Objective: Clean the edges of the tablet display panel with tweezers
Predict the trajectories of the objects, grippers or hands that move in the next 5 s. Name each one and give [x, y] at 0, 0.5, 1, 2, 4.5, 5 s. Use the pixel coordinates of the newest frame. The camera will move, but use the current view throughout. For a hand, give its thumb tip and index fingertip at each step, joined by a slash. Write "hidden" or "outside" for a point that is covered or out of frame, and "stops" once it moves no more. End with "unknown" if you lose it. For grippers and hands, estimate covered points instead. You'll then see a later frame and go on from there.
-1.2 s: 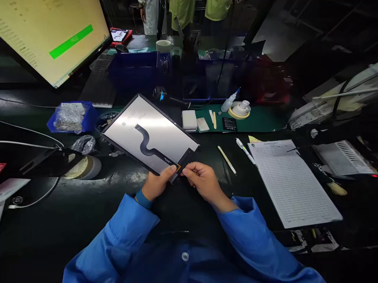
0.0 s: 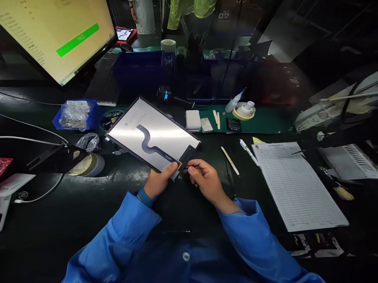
tablet display panel with flex cable: [154, 138] [149, 136] [150, 138] [149, 138] [148, 159] [154, 148]
right hand: [187, 168]/[187, 167] [181, 177]/[181, 180] [177, 192]/[178, 197] [177, 190]/[176, 194] [186, 167]/[178, 164] [194, 160]/[183, 157]

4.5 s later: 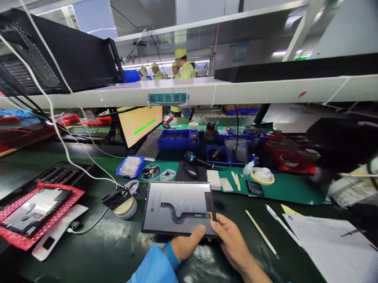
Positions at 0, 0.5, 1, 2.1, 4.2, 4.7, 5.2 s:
tablet display panel with flex cable: [179, 208] [184, 199] [183, 198] [178, 207] [179, 205] [180, 208] [173, 204]
right hand: [211, 222]/[204, 220] [219, 216]/[208, 213] [215, 217]/[209, 225] [208, 224]/[210, 230] unknown

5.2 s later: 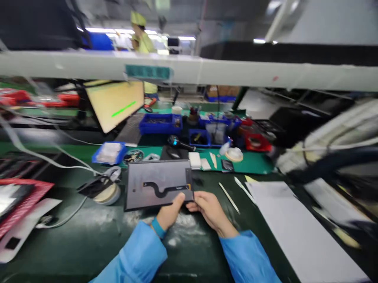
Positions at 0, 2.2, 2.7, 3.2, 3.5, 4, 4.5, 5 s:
tablet display panel with flex cable: [159, 185] [171, 187] [170, 186] [172, 186] [160, 181] [162, 181] [160, 189] [160, 182]
left hand: [184, 193]/[183, 193] [187, 197]/[191, 193] [187, 196]/[190, 192] [188, 198]/[191, 193] [183, 194]/[183, 192] [184, 193]/[183, 191] [189, 198]/[195, 196] [185, 192]/[183, 192]

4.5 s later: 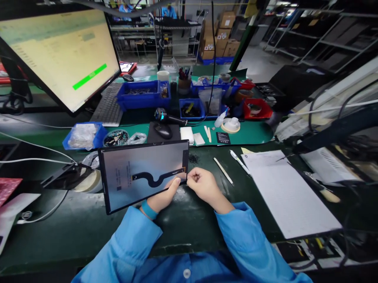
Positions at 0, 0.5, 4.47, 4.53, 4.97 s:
tablet display panel with flex cable: [145, 173] [144, 166] [152, 170] [154, 168] [153, 167]
left hand: [179, 179]/[185, 175] [173, 173]/[173, 172] [177, 178]/[178, 168] [177, 178]/[180, 169] [175, 179]/[184, 173]

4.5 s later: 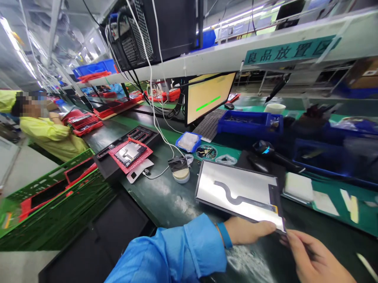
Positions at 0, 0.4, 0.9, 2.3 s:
tablet display panel with flex cable: [239, 194] [239, 192] [237, 189] [232, 182]
left hand: [279, 226]/[281, 219] [276, 224]/[289, 228] [272, 221]/[287, 226] [269, 213]/[273, 214]

